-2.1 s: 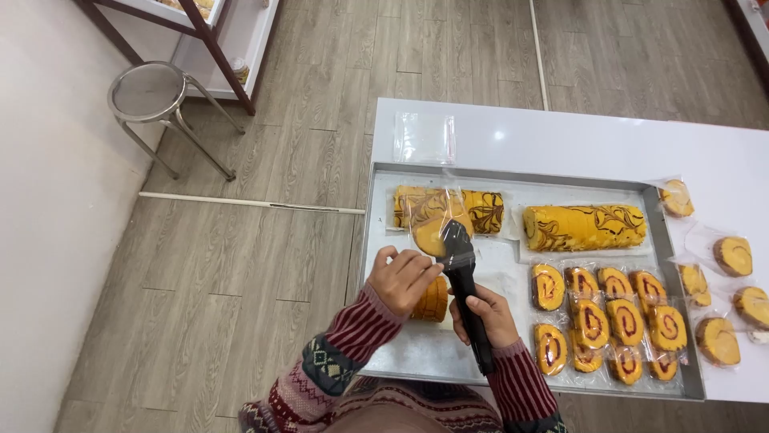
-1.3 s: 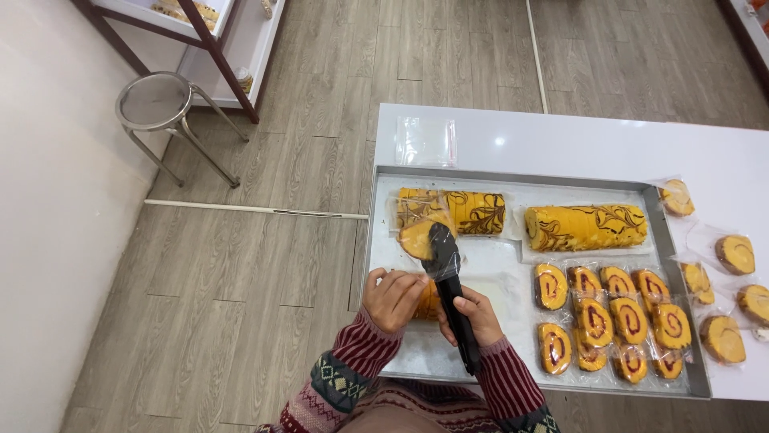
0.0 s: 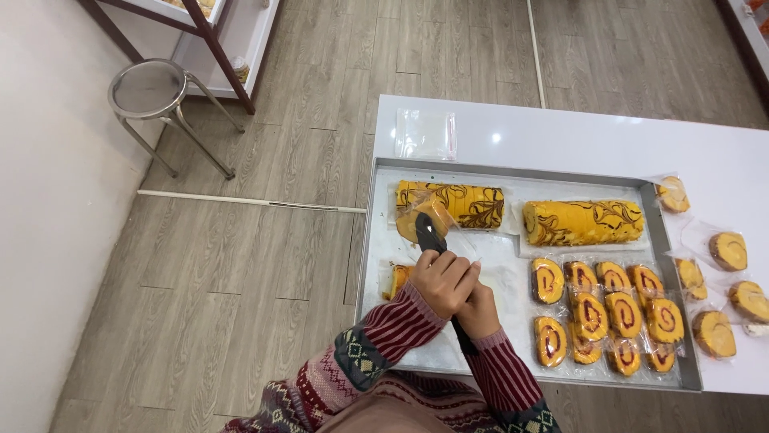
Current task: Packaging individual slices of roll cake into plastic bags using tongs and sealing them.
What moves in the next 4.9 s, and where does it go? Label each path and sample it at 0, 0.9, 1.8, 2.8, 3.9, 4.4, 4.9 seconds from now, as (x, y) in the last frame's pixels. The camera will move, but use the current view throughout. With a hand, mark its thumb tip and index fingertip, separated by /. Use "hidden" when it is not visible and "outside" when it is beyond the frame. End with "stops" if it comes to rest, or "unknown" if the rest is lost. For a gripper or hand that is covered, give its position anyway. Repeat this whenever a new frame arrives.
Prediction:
black tongs: (442, 267) (483, 274) outside outside outside outside outside
yellow roll cake slice: (423, 223) (453, 229) (687, 371) (669, 318) outside (754, 352) (739, 339)
clear plastic bag: (425, 224) (455, 235) (687, 371) (673, 320) outside (759, 351) (749, 324)
left hand: (478, 262)/(474, 271) (518, 295)/(515, 295) (641, 344)/(628, 324) (701, 319)/(661, 302) outside outside/(762, 344) (751, 324)/(739, 312)
right hand: (444, 289)/(448, 276) (488, 299)/(484, 280) outside outside outside outside outside/(758, 317)

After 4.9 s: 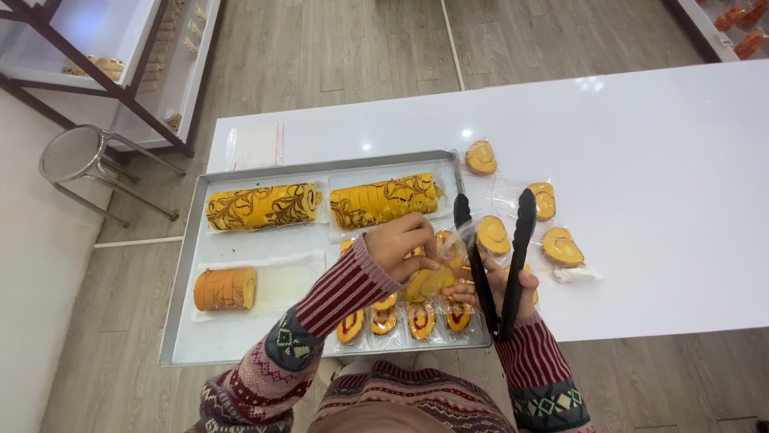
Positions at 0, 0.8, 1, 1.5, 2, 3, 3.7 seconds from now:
black tongs: (499, 267) (507, 273) (526, 266) (541, 273) (531, 274) (599, 249) (609, 294)
yellow roll cake slice: (430, 283) (440, 261) (437, 259) (437, 256) (431, 256) (451, 260) (443, 313)
clear plastic bag: (439, 267) (445, 250) (443, 246) (441, 238) (435, 237) (450, 249) (469, 302)
left hand: (441, 267)/(429, 257) (454, 222)/(441, 223) (455, 232)/(432, 194) (421, 253)/(420, 241) (416, 244)/(408, 235) (421, 245)/(419, 236) (447, 305)/(452, 304)
right hand: (531, 277)/(471, 260) (553, 305)/(474, 247) (574, 307)/(488, 250) (583, 307)/(507, 249) (569, 297)/(495, 259) (653, 291)/(548, 227) (654, 336)/(563, 276)

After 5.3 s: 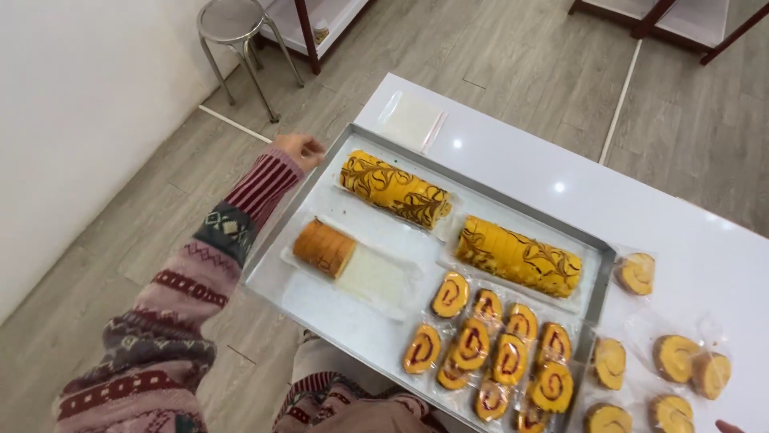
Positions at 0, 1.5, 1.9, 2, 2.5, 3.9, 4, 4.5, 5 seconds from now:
black tongs: hidden hidden hidden hidden (497, 390) outside outside (453, 421) (434, 417)
clear plastic bag: hidden (441, 144) (437, 134) (433, 133) (394, 96) (384, 299) (376, 287) (402, 305) (397, 318)
left hand: (328, 163)/(328, 154) (423, 169)/(424, 153) (421, 151)/(410, 146) (419, 156)/(413, 148) (397, 86)/(401, 87) (382, 330)/(384, 330) (379, 323)/(378, 319) (399, 350)/(389, 340) (397, 375)/(422, 331)

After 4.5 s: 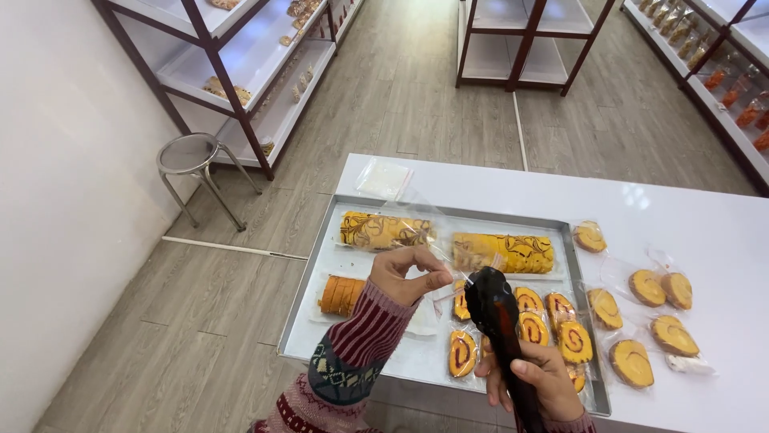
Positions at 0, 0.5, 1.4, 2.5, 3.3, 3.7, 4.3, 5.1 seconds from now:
black tongs: (507, 343) (492, 347) (488, 335) (455, 338) (404, 372) (401, 340) (428, 348) (427, 310)
clear plastic bag: (442, 247) (439, 269) (456, 250) (437, 276) (284, 272) (273, 255) (272, 257) (267, 270)
yellow roll cake slice: hidden hidden hidden hidden hidden (372, 300) (383, 307) (383, 314)
left hand: (453, 275)/(443, 274) (456, 305)/(460, 271) (445, 298)/(451, 256) (384, 357)/(385, 266) (280, 285)/(276, 245) (261, 262)/(271, 231) (256, 261)/(275, 236) (248, 273)/(258, 251)
right hand: (510, 361)/(484, 349) (499, 359)/(475, 358) (493, 342)/(464, 338) (474, 348)/(427, 340) (406, 372)/(396, 383) (391, 344)/(400, 355) (420, 348)/(424, 361) (425, 314)/(428, 323)

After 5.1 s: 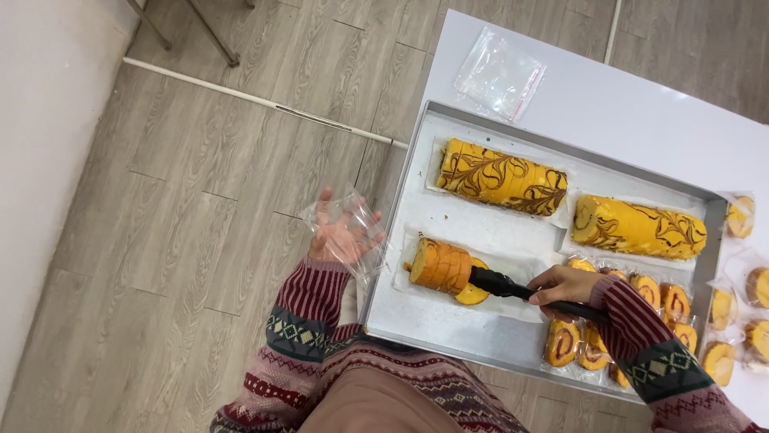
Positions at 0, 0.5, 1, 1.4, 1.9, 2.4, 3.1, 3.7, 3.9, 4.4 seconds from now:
black tongs: (531, 295) (544, 295) (533, 336) (516, 338) (509, 337) (497, 330) (527, 336) (527, 318) (528, 314) (521, 310)
clear plastic bag: (345, 231) (367, 213) (413, 222) (437, 227) (454, 216) (487, 207) (564, 238) (559, 207) (562, 206) (553, 203)
yellow roll cake slice: (472, 283) (491, 265) (478, 289) (458, 293) (452, 289) (452, 277) (501, 271) (507, 252) (510, 249) (500, 246)
left hand: (319, 232)/(325, 191) (338, 203)/(341, 182) (389, 200)/(400, 178) (423, 208)/(433, 178) (447, 225)/(462, 192) (471, 238)/(480, 198) (518, 272)/(541, 239) (505, 244)/(508, 192) (499, 252)/(520, 217) (511, 239)/(507, 236)
right hand: (533, 304)/(526, 305) (543, 300)/(539, 307) (548, 346)/(513, 345) (526, 347)/(499, 348) (515, 348)/(490, 345) (498, 345)/(486, 333) (526, 352)/(514, 329) (525, 332)/(518, 308) (526, 327)/(519, 307) (518, 325)/(511, 303)

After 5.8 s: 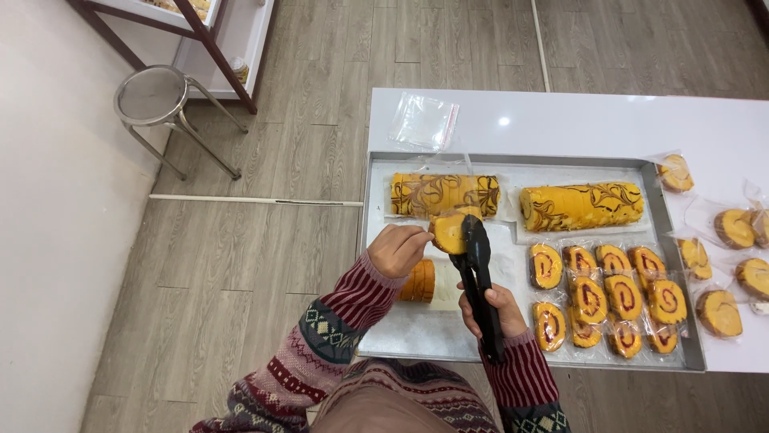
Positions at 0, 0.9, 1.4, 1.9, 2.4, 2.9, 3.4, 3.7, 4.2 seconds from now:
black tongs: (479, 286) (472, 282) (467, 275) (469, 274) (466, 274) (480, 277) (475, 272) (466, 272) (465, 264)
clear plastic bag: (437, 195) (444, 198) (453, 187) (449, 184) (452, 186) (466, 194) (456, 204) (450, 209) (445, 205)
yellow roll cake slice: (454, 231) (458, 223) (462, 216) (462, 217) (456, 216) (460, 213) (452, 212) (445, 209) (445, 206)
left hand: (424, 234)/(432, 238) (440, 248)/(442, 240) (458, 223)/(458, 212) (451, 228)/(452, 214) (442, 214)/(441, 215) (467, 247)/(469, 244) (465, 266)/(466, 261) (468, 255)/(465, 246) (480, 238)/(475, 246)
right hand: (488, 291)/(461, 288) (473, 288)/(456, 279) (464, 284)/(453, 271) (467, 282)/(456, 271) (462, 279)/(452, 268) (482, 281)/(461, 272) (474, 277)/(463, 278) (462, 278)/(459, 265) (458, 278)/(460, 267)

